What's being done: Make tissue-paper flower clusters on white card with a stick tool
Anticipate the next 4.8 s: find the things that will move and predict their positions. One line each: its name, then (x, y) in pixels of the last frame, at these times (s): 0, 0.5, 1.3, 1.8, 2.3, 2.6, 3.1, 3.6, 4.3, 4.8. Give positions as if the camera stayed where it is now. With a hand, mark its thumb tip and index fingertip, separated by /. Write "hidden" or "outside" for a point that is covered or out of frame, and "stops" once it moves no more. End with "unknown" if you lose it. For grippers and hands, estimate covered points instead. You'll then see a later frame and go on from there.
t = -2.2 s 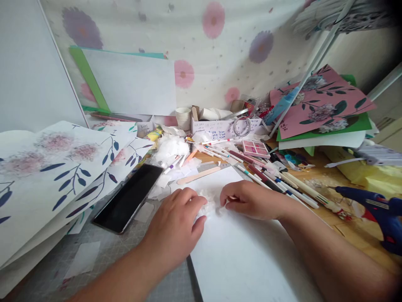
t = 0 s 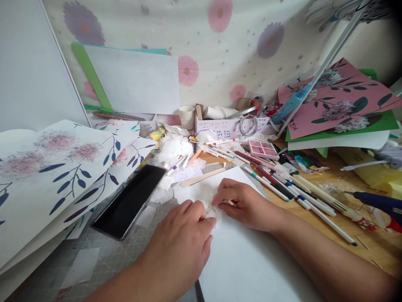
thin green patterned stick tool: (231, 202) (231, 200) (229, 206) (241, 196) (226, 200) (218, 205) (243, 207) (246, 201) (244, 192) (237, 199)
small white tissue square: (215, 215) (216, 215) (217, 220) (226, 218) (224, 219) (221, 221) (226, 222) (225, 222) (218, 210) (216, 212)
left hand: (205, 234)/(212, 236) (206, 224)/(212, 230) (204, 225)/(213, 224) (202, 225)/(210, 223) (204, 226)/(211, 221) (208, 234)/(215, 220) (212, 247)/(219, 220) (214, 246)/(218, 221) (214, 246)/(216, 224) (213, 242)/(218, 220)
right hand: (223, 206)/(213, 209) (225, 205)/(215, 206) (225, 213)/(216, 217) (242, 174)/(229, 193) (223, 186)/(226, 204) (212, 194)/(225, 207) (234, 216)/(240, 219) (241, 218)/(233, 218) (226, 203)/(226, 206) (224, 209)/(220, 212)

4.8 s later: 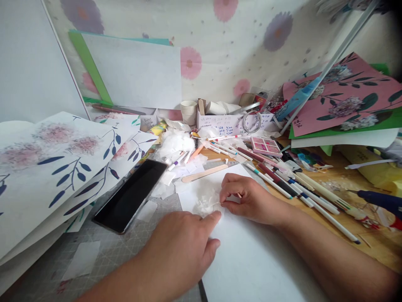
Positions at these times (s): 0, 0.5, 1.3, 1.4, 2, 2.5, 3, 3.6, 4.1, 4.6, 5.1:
thin green patterned stick tool: (239, 195) (241, 190) (221, 200) (219, 200) (229, 192) (223, 193) (239, 179) hidden hidden (240, 184) (217, 195)
small white tissue square: (219, 208) (218, 210) (216, 213) (216, 213) (214, 207) (215, 207) (212, 205) (206, 207) hidden hidden hidden
small white tissue square: hidden hidden hidden hidden hidden hidden hidden hidden (201, 183) (213, 204) (214, 206)
left hand: (215, 238)/(219, 216) (211, 233)/(216, 212) (210, 231)/(212, 218) (208, 230)/(211, 219) (212, 235)/(215, 221) (211, 236)/(215, 218) (210, 236)/(212, 223) (211, 246)/(211, 250) (195, 189)/(191, 168) (206, 196)/(207, 205) (208, 194)/(206, 203)
right hand: (226, 205)/(222, 208) (225, 194)/(221, 199) (216, 188)/(226, 205) (212, 187)/(225, 204) (233, 172)/(230, 193) (220, 179)/(222, 196) (239, 156)/(236, 176) (203, 149)/(206, 143) (211, 184)/(218, 185) (239, 151)/(225, 176) (211, 180)/(221, 195)

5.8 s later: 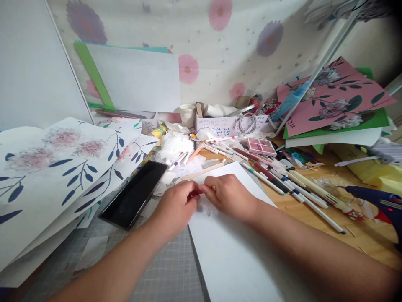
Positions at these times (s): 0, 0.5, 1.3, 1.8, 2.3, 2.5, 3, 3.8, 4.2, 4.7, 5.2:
thin green patterned stick tool: (220, 184) (225, 179) (219, 184) (213, 195) (231, 169) (227, 169) (225, 168) (227, 166) (208, 163) (212, 160) (212, 160)
blue hot glue gun: (381, 203) (381, 203) (381, 203) (381, 203) (381, 203) (381, 203) (381, 203) (381, 203) (381, 203) (389, 204) outside
left hand: (196, 194)/(200, 199) (200, 198)/(205, 196) (198, 198)/(203, 192) (200, 206)/(207, 203) (201, 211)/(209, 197) (201, 213)/(213, 201) (204, 197)/(208, 184) (202, 209)/(204, 183) (210, 212)/(222, 195) (207, 201)/(217, 193) (200, 206)/(211, 191)
right hand: (200, 187)/(208, 196) (229, 152)/(231, 174) (220, 163)/(225, 181) (206, 180)/(215, 193) (233, 150)/(231, 169) (233, 150)/(232, 166) (232, 149)/(229, 164) (235, 149)/(229, 163) (218, 173)/(209, 163) outside outside

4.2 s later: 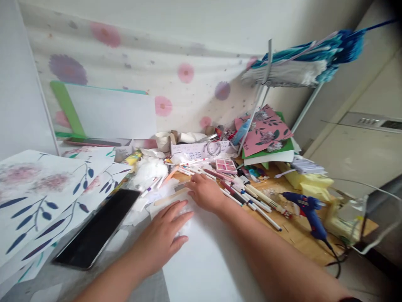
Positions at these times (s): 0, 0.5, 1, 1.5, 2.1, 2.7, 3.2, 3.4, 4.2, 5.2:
blue hot glue gun: (306, 207) (307, 205) (315, 201) (242, 249) (207, 261) (206, 264) (208, 263) (209, 261) (206, 266) (205, 267)
left hand: (182, 234)/(193, 215) (179, 223)/(189, 214) (172, 230)/(183, 213) (179, 237)/(185, 219) (182, 226)/(182, 224) stops
right hand: (189, 195)/(181, 187) (314, 217)/(318, 214) (311, 212)/(318, 213) (231, 267)/(231, 256) (214, 269)/(214, 272) (214, 258)/(215, 263) (215, 261)/(218, 264) (220, 260)/(222, 266) (214, 260)/(218, 268) (214, 264)/(216, 271)

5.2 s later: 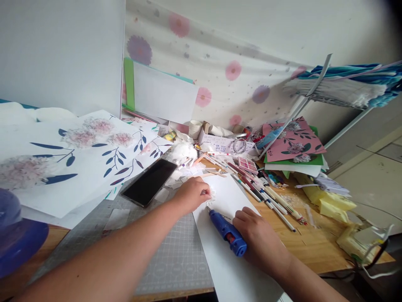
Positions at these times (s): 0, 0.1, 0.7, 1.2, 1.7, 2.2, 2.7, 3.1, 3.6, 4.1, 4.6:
blue hot glue gun: (228, 232) (227, 231) (228, 233) (233, 232) (233, 228) (232, 219) (252, 202) (320, 210) (315, 213) (308, 217) (308, 217)
left hand: (209, 197)/(209, 197) (209, 197)/(209, 197) (209, 196)/(209, 197) (209, 197)/(209, 197) (209, 197)/(209, 197) (209, 197)/(209, 198) (207, 196)/(209, 197) (209, 192)/(209, 195) (202, 179)/(204, 181) (184, 170)/(189, 172) (181, 177)/(187, 177)
right hand: (235, 232)/(237, 238) (235, 233)/(235, 236) (237, 234)/(238, 239) (240, 234)/(242, 239) (244, 232)/(243, 235) (240, 232)/(245, 234) (256, 225)/(254, 222) (305, 206)/(305, 214) (317, 213)/(317, 215) (252, 194)/(247, 194) (221, 174)/(214, 170)

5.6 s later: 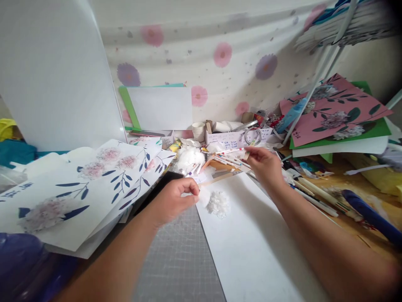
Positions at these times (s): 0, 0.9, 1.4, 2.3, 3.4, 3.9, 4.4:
thin green patterned stick tool: (242, 151) (220, 236) (220, 232) (234, 226) (220, 226) (221, 227) (224, 227)
small white tissue square: (202, 198) (216, 218) (217, 218) (223, 216) (215, 213) (215, 213) hidden
small white tissue square: hidden hidden hidden hidden (181, 194) (187, 196) (212, 229)
left hand: (194, 197)/(194, 199) (211, 218)/(209, 223) (209, 215)/(209, 222) (213, 216)/(215, 220) (181, 197)/(186, 191) (184, 193)/(186, 198) (211, 214)/(212, 218)
right hand: (248, 156)/(244, 149) (229, 261)/(219, 253) (223, 252)/(217, 247) (238, 236)/(234, 235) (231, 244)/(221, 242) stops

